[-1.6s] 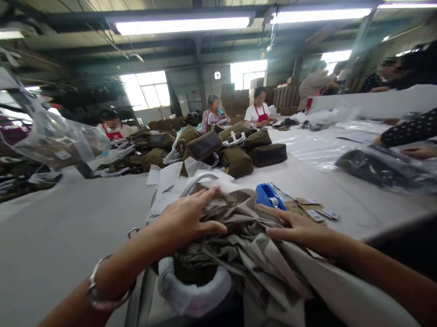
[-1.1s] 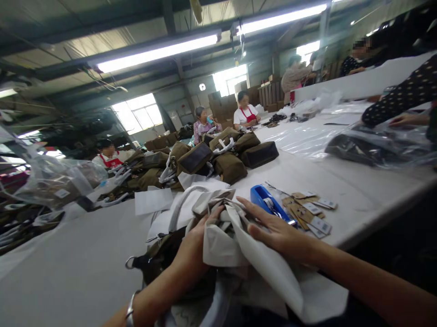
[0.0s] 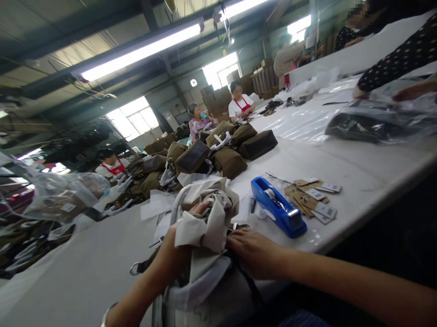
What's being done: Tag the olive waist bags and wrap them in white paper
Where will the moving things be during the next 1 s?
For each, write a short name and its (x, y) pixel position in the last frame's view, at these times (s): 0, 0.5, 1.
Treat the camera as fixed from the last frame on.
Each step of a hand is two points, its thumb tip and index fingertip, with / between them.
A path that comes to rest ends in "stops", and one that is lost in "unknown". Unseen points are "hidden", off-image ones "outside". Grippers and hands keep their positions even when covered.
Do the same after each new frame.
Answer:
crumpled off-white paper sheet: (207, 223) (216, 252) (212, 248)
olive bag with white-wrapped handles: (198, 277) (193, 291) (201, 285)
left hand: (202, 228)/(209, 203) (212, 260)/(214, 265) (196, 259)/(205, 252)
right hand: (240, 260)/(223, 251) (233, 247)/(231, 251) (234, 237)/(229, 241)

